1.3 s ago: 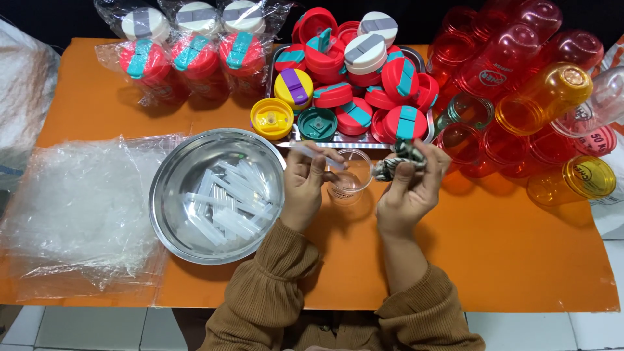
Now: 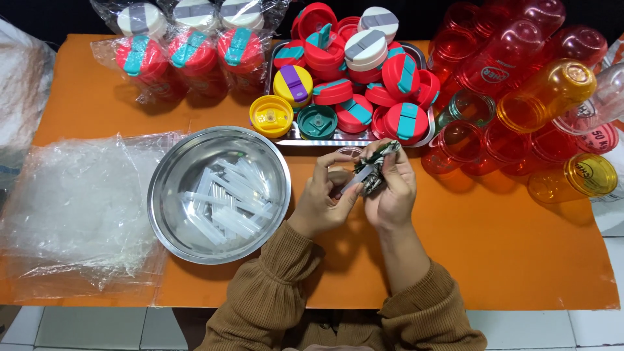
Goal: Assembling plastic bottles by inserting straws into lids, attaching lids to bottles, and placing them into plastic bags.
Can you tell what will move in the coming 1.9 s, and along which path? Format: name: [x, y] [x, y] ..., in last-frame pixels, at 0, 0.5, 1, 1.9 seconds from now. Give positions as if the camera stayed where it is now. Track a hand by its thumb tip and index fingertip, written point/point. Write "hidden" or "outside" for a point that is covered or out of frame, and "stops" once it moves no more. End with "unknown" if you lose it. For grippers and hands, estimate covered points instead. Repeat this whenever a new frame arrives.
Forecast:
translucent white plastic straw: [357, 179] [359, 157] [345, 159] [318, 162]
green and white patterned cloth: [376, 167] [378, 159] [364, 169] [349, 175]
left hand: [360, 185]/[350, 159] [344, 172]/[350, 163] [348, 177]/[350, 179] [312, 162]/[317, 154]
right hand: [391, 152]/[377, 150] [396, 155]/[383, 146] [372, 165]/[362, 161] [340, 174]/[344, 165]

